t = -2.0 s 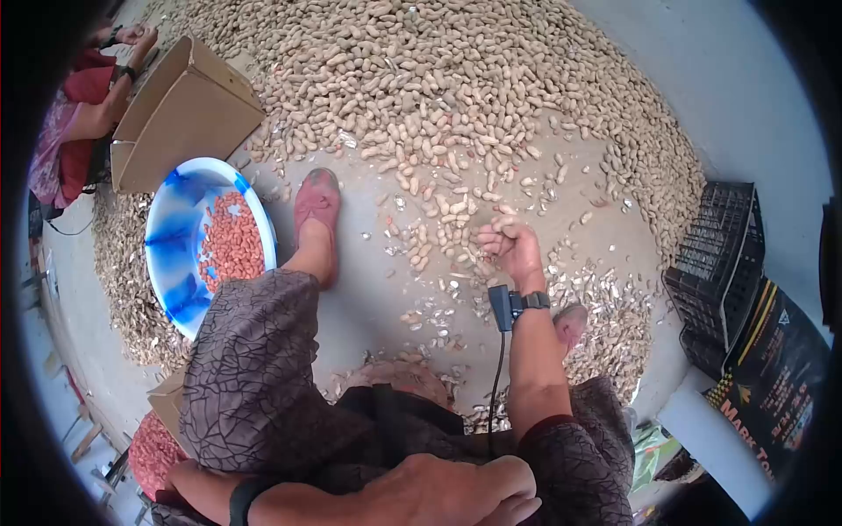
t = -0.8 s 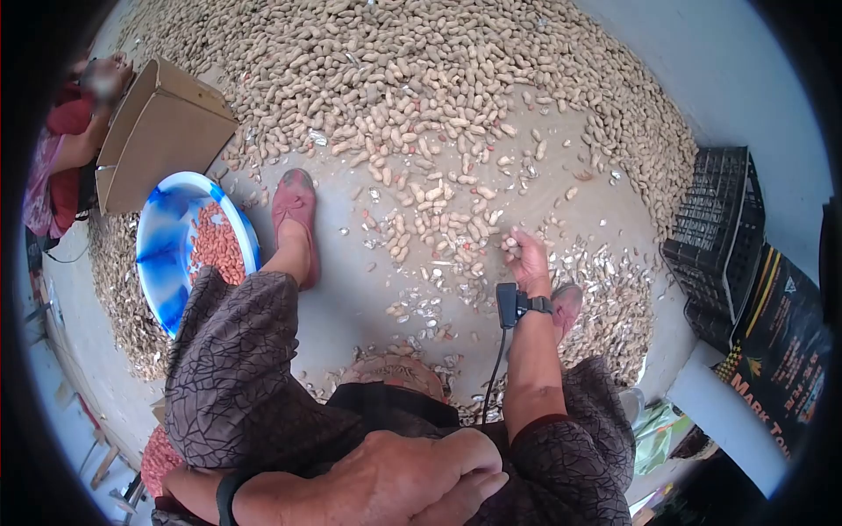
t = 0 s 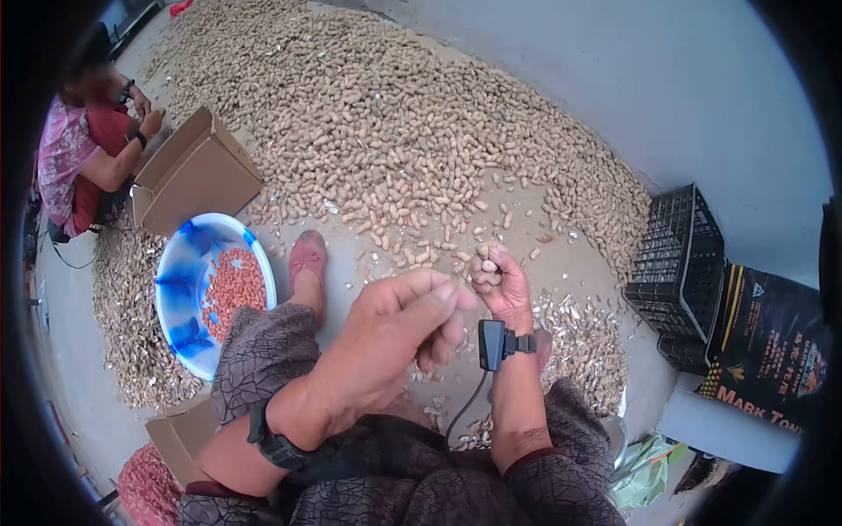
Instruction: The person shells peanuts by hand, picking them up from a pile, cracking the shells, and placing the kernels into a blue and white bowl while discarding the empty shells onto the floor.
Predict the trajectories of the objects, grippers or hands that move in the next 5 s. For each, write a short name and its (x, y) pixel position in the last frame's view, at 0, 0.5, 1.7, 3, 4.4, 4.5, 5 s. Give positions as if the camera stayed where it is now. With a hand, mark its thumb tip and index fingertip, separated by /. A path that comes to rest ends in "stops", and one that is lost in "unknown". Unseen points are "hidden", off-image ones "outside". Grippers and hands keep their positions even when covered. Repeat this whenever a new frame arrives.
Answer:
handful of peanuts in shells: (485, 271) (505, 308) hidden hidden hidden hidden hidden
peanut pod: hidden (476, 274) (537, 344) (536, 323) (541, 330) (539, 329) (545, 333)
left hand: (454, 291)/(473, 311) (472, 274)/(477, 283) (524, 355)/(554, 323) (526, 321)/(528, 344) (524, 323)/(546, 328) (525, 322)/(543, 329) (537, 330)/(538, 329)
right hand: (492, 253)/(484, 250) (495, 275)/(485, 267) (528, 367)/(514, 328) (557, 332)/(544, 346) (559, 350)/(561, 326) (556, 348)/(552, 331) (551, 343)/(551, 348)

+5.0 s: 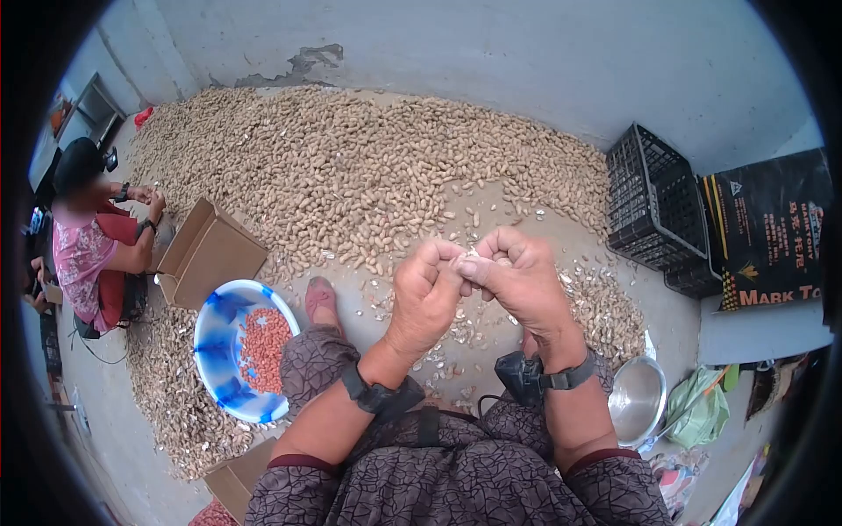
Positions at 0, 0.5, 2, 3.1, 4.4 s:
left hand: (461, 258)/(465, 260) (447, 254)/(452, 261) (460, 260)/(472, 265) (466, 258)/(482, 273) (460, 261)/(474, 254)
right hand: (468, 260)/(473, 265) (468, 257)/(468, 266) (477, 261)/(469, 259) (546, 234)/(537, 229) (491, 264)/(477, 247)

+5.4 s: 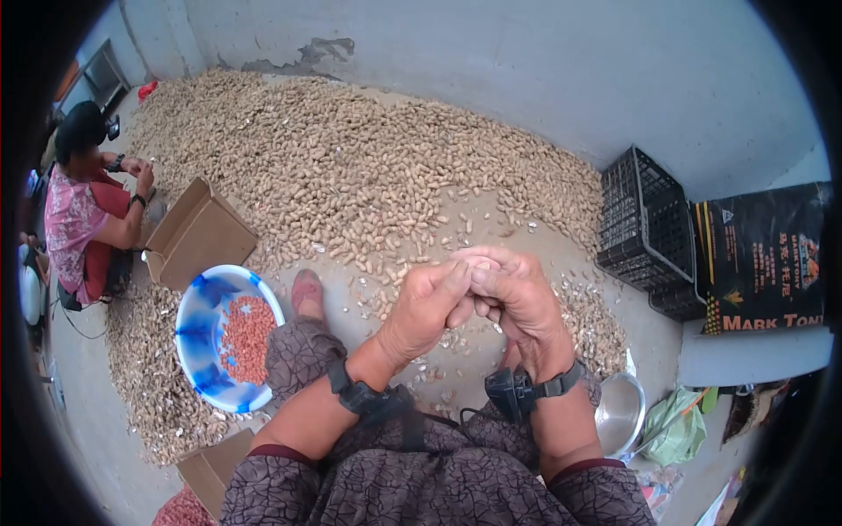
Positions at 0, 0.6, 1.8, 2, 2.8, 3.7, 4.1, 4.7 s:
peanut pod: (476, 264) (475, 256) (451, 252) (449, 254) (448, 264) (461, 256) (463, 251) (454, 243)
left hand: (463, 266)/(494, 277) (462, 254)/(492, 249) (438, 243)/(459, 248) (436, 240)/(460, 245) (442, 241)/(454, 261) (451, 257)/(462, 269) (455, 253)/(466, 257) (443, 243)/(454, 262)
right hand: (473, 272)/(455, 259) (465, 262)/(448, 258) (458, 252)/(458, 262) (458, 256)/(456, 262) (460, 270)/(466, 274) (474, 255)/(471, 263) (468, 253)/(471, 259) (465, 264)/(466, 261)

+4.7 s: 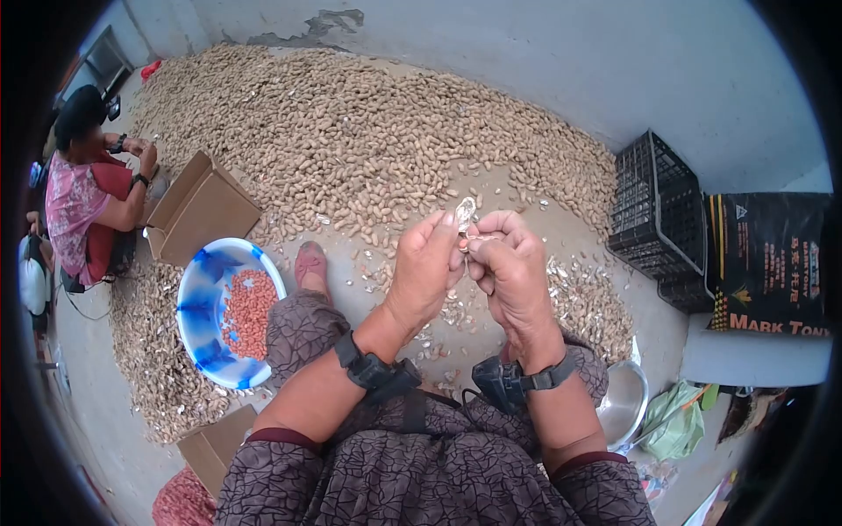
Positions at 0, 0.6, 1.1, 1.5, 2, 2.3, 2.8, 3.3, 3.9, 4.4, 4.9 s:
peanut pod: (464, 217) (505, 240) (502, 240) (493, 248) (542, 224) hidden hidden hidden hidden hidden hidden
peanut pod: hidden hidden hidden hidden hidden hidden hidden (478, 248) (494, 243) (482, 232) (472, 229)
left hand: (452, 216)/(464, 238) (476, 222)/(490, 243) (480, 244)/(492, 245) (478, 253)/(488, 256) (476, 255)/(486, 262) (487, 252)/(500, 258) (498, 277)/(497, 277) (469, 239)/(482, 251) (480, 245)/(504, 247) (466, 238)/(496, 236) (466, 235)/(496, 236)
right hand: (475, 240)/(477, 236) (502, 244)/(502, 237) (498, 244)/(493, 238) (491, 253)/(481, 252) (527, 239)/(528, 235) (544, 200)/(524, 230) (501, 206)/(470, 247) (487, 244)/(482, 231) (480, 252)/(465, 228) (477, 243)/(451, 222) (472, 240)/(447, 230)

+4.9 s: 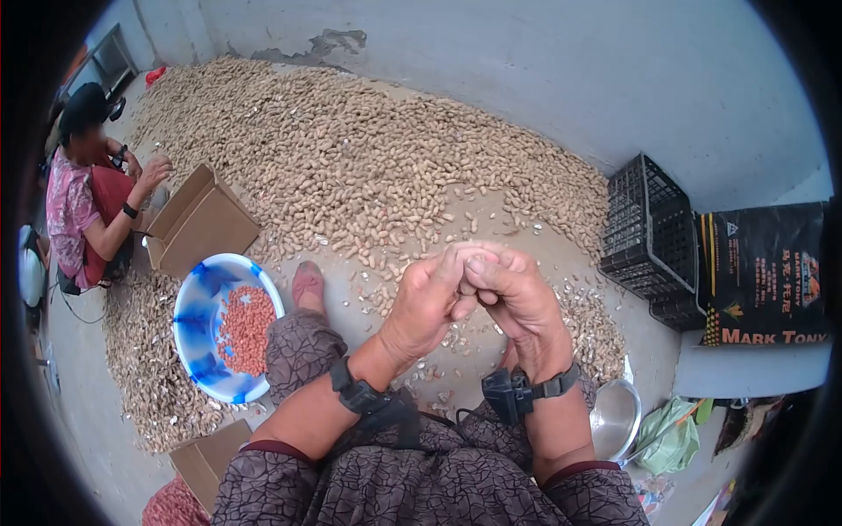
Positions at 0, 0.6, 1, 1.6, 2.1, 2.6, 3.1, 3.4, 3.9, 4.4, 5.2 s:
peanut pod: (471, 255) (478, 250) (476, 254) (470, 249) (459, 253) (456, 235) (453, 236) (461, 243) (477, 261) (480, 276) (473, 254)
left hand: (466, 261)/(494, 261) (467, 253)/(495, 247) (463, 258)/(490, 249) (466, 252)/(480, 244) (448, 240)/(474, 238) (437, 230)/(461, 235) (436, 225)/(459, 239) (444, 228)/(468, 238) (478, 255)/(478, 252) (479, 271)/(476, 278) (466, 247)/(477, 267)
right hand: (471, 265)/(448, 256) (475, 257)/(452, 248) (468, 263)/(451, 256) (478, 248)/(474, 263) (477, 249)/(470, 255) (477, 259)/(477, 263) (505, 254)/(510, 250) (469, 259)/(467, 244) (478, 269)/(482, 265) (474, 292)/(482, 301) (478, 273)/(481, 256)

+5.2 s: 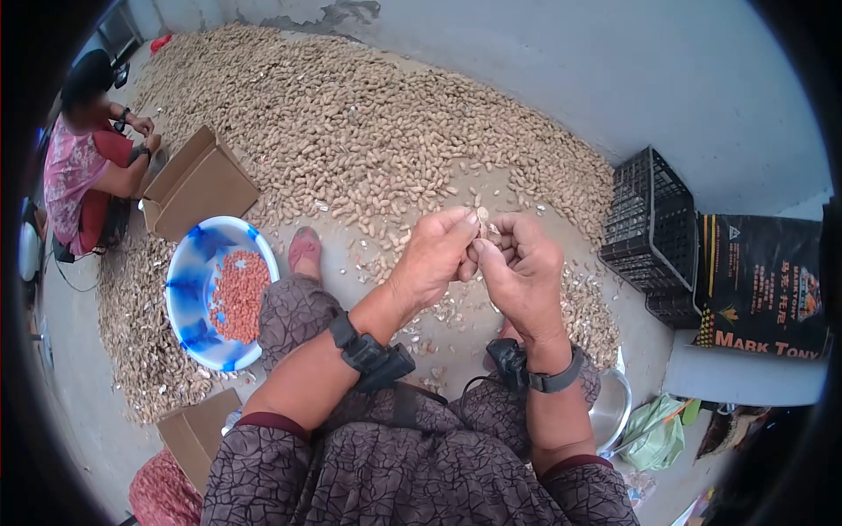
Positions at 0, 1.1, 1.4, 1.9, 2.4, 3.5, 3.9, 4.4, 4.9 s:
handful of peanuts in shells: hidden hidden hidden hidden (458, 267) (433, 235) (454, 231) (472, 251) (492, 265)
left hand: (476, 213)/(486, 235) (290, 238)/(288, 235) (369, 294)/(371, 269) (385, 315)/(393, 281) (389, 320)/(398, 289) (391, 258)/(402, 210) (407, 225)/(410, 220) (472, 238)/(489, 202) (487, 256)/(504, 213)
right hand: (487, 241)/(491, 224) (463, 285)/(473, 276) (448, 271)/(456, 258) (437, 269)/(435, 263) (461, 254)/(455, 256) (419, 216)/(414, 217) (431, 207)/(423, 207) (466, 233)/(447, 209) (471, 234)/(461, 223)

